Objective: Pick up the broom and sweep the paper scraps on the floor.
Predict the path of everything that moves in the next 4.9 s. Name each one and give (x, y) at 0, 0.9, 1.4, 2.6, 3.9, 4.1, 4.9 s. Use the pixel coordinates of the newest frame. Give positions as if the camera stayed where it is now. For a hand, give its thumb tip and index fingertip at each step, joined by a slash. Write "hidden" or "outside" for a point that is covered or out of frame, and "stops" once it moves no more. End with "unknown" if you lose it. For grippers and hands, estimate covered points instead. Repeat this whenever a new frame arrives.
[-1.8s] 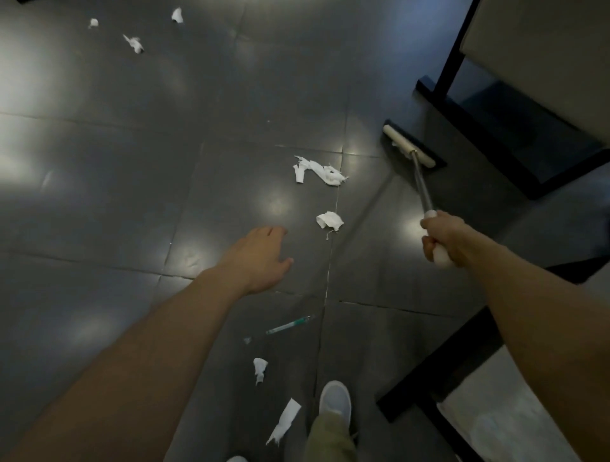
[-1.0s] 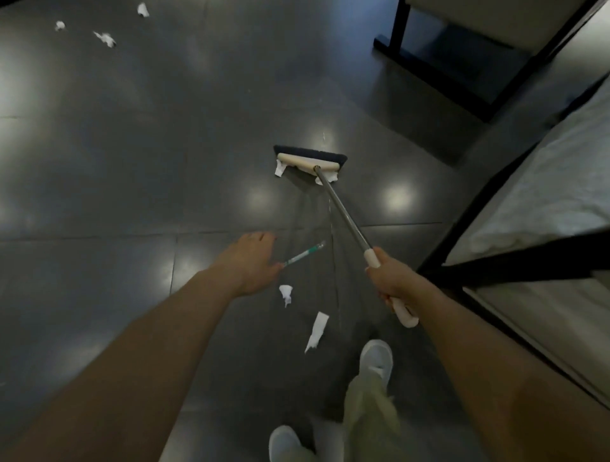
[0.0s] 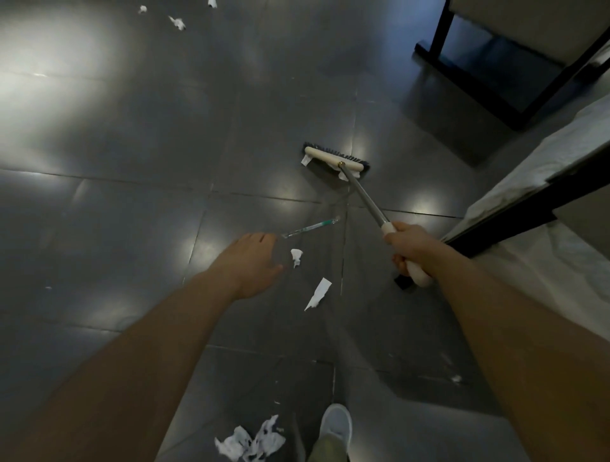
broom with metal handle: (364, 195) (278, 400) outside outside outside outside outside
long twisted paper scrap: (309, 160) (253, 274) (248, 366) (248, 353) (245, 388) stops
crumpled paper scrap: (347, 176) hidden hidden (309, 374) hidden hidden hidden
thin green and white wrapper: (312, 227) (297, 255) (295, 325) hidden (265, 433) stops
small paper scrap: (296, 256) (296, 256) (285, 310) (280, 323) hidden hidden hidden
flat paper strip: (318, 293) (318, 293) (318, 293) outside hidden hidden hidden
left hand: (282, 260)/(276, 232) outside/(149, 411) outside outside outside outside outside
right hand: (388, 238)/(383, 227) outside/(297, 461) outside outside outside outside outside

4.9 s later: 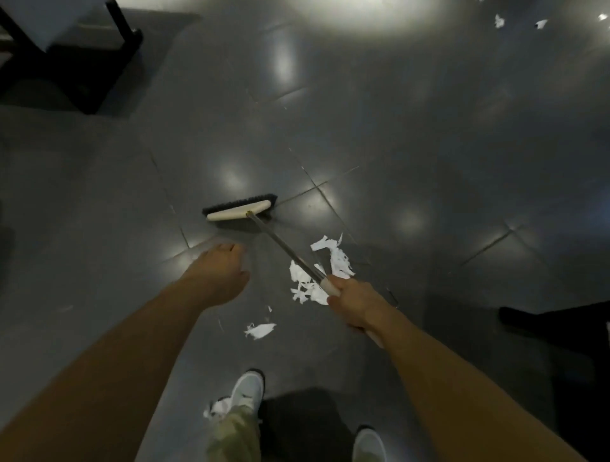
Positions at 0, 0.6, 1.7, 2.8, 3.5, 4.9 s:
broom with metal handle: (284, 247) (356, 342) outside (417, 364) (358, 338) (401, 207)
left hand: (251, 267)/(244, 241) (311, 378)/(296, 343) outside/(294, 461) outside/(340, 415) (306, 461)/(283, 409) (335, 268)/(324, 242)
right hand: (334, 294)/(328, 290) (451, 376)/(428, 346) outside (532, 387)/(489, 351) (433, 417)/(423, 399) (448, 267)/(435, 250)

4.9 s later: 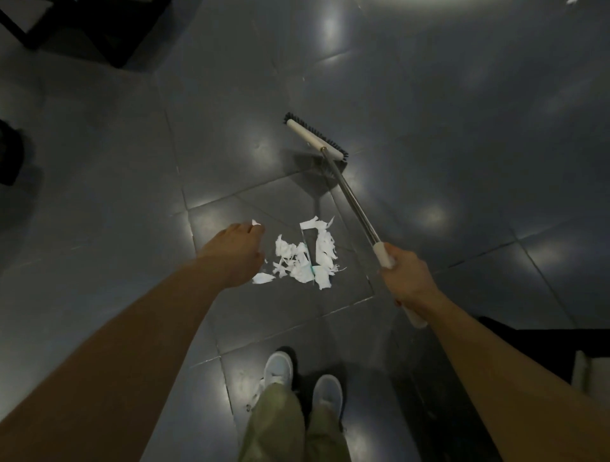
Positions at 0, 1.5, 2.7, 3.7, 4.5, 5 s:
broom with metal handle: (351, 197) outside outside outside outside outside
left hand: (263, 247)/(262, 221) outside outside outside outside outside
right hand: (383, 264)/(379, 245) outside outside outside outside outside

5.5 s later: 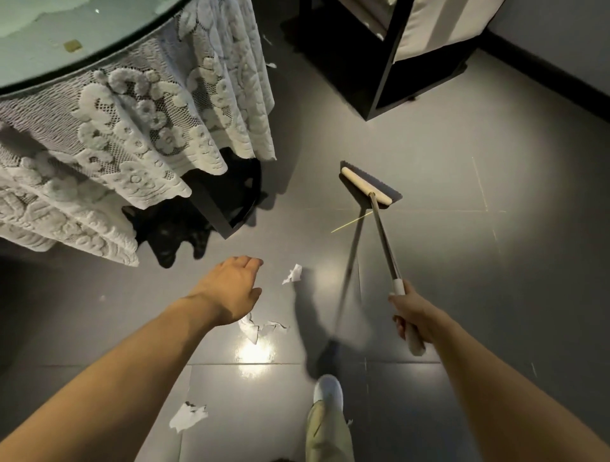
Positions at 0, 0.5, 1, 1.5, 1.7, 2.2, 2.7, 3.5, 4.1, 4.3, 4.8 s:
broom with metal handle: (384, 237) (294, 369) (267, 436) (233, 454) outside outside outside outside outside outside outside
thin wooden stick: (351, 222) (303, 251) (300, 246) stops
long torn paper scrap: (254, 330) (254, 330) (254, 330) (254, 330) (254, 330) (254, 330) (254, 330) (254, 330) (169, 412) (156, 430) (129, 453)
left hand: (262, 282)/(262, 252) (167, 434)/(181, 382) outside outside outside outside outside outside outside outside outside
right hand: (393, 294)/(393, 282) (294, 459)/(303, 427) outside outside outside outside outside outside outside outside outside

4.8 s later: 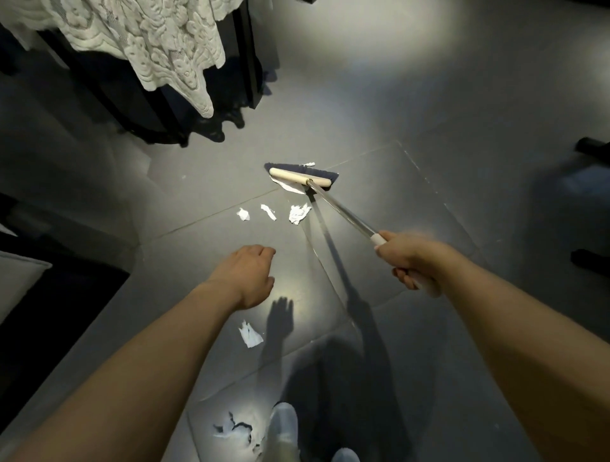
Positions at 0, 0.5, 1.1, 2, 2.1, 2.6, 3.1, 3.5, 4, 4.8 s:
broom with metal handle: (341, 210) (332, 215) (316, 260) (239, 399) (248, 375) (275, 290) (260, 375) outside (253, 439) (255, 370)
thin wooden stick: (296, 151) (296, 151) (296, 151) (296, 151) (296, 151) (296, 151) (296, 151) (296, 151) (296, 151) (215, 356)
long torn paper scrap: (289, 187) (280, 188) (256, 229) (217, 297) (217, 297) (217, 297) (203, 337) outside (274, 242) (274, 242)
crumpled paper wad: (299, 213) (299, 213) (299, 213) (299, 213) (299, 213) (299, 213) (222, 354) outside (294, 256) (294, 256)
left hand: (275, 271)/(273, 242) (275, 280)/(277, 254) (227, 335)/(231, 299) outside/(149, 410) (132, 461)/(147, 400) (145, 410)/(151, 361) outside/(116, 437) outside outside outside
right hand: (384, 248)/(369, 243) (372, 262)/(359, 250) (352, 309)/(339, 300) outside/(267, 452) outside/(278, 423) (298, 338)/(294, 324) (280, 442)/(284, 399) outside outside (291, 433)/(290, 388)

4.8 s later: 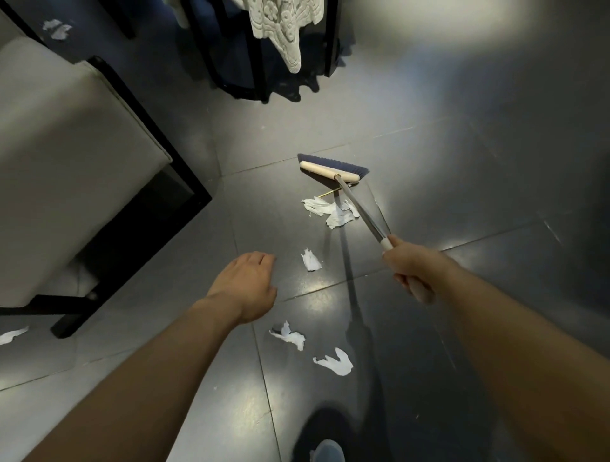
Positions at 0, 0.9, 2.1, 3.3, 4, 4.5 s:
broom with metal handle: (361, 209) (292, 348) (248, 447) outside outside outside
thin wooden stick: (332, 191) (290, 278) (301, 250) stops
tiny paper wad: hidden (331, 269) (224, 427) hidden hidden hidden
curved paper scrap: (335, 363) (335, 363) (335, 363) (335, 363) (232, 432) outside
twisted paper scrap: (289, 336) (289, 336) (289, 336) (289, 336) (204, 400) outside
left hand: (278, 278)/(276, 245) (177, 399)/(192, 348) outside/(135, 447) outside outside outside
right hand: (390, 254)/(386, 233) (306, 438)/(319, 387) outside outside outside outside

